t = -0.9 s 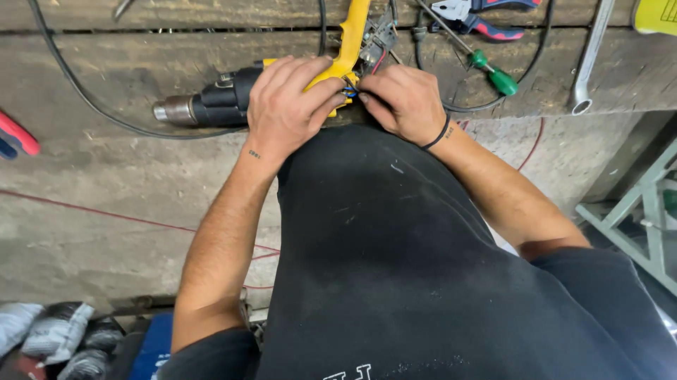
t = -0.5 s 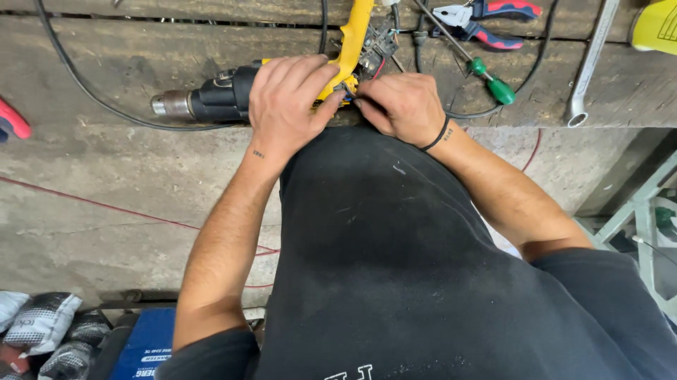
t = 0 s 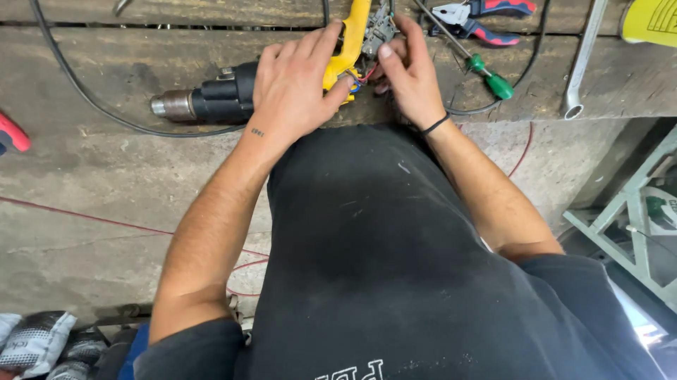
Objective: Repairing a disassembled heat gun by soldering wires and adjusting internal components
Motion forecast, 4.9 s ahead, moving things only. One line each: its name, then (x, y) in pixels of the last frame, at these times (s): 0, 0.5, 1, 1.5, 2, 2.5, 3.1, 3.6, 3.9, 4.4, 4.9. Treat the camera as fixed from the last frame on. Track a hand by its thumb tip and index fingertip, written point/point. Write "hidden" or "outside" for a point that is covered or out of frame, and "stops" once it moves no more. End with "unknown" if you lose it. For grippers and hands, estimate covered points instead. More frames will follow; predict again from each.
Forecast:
grey switch assembly with wires: (379, 36) (376, 38) (369, 40) (369, 41) (366, 49) stops
left hand: (348, 80)/(337, 22) (351, 71)/(331, 52) (352, 77)/(328, 31) (333, 67)/(341, 32) (332, 67)/(337, 47) stops
right hand: (384, 49)/(392, 18) (379, 48)/(384, 15) (366, 53)/(379, 15) (365, 55)/(378, 15) (359, 98)/(362, 79) (348, 97)/(353, 79) (352, 85)/(358, 85) (355, 87)/(354, 85) (351, 88)/(357, 82) stops

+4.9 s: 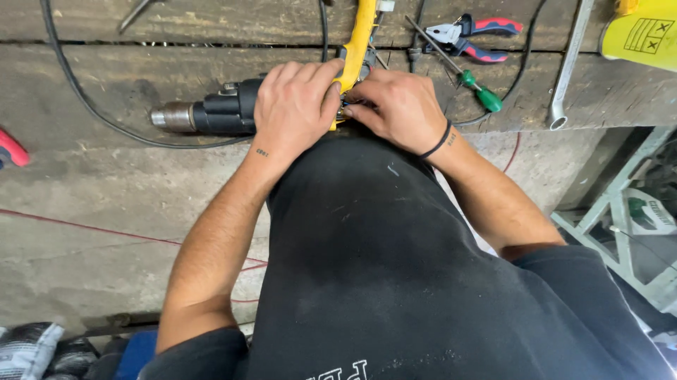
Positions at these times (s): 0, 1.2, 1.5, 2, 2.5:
left hand: (336, 87)/(340, 65) (326, 123)/(320, 58) (301, 147)/(295, 78) (303, 144)/(294, 73) (310, 137)/(296, 70)
right hand: (350, 109)/(353, 97) (397, 116)/(395, 113) (386, 117)/(387, 113) (356, 112)/(365, 98) (352, 110)/(356, 108)

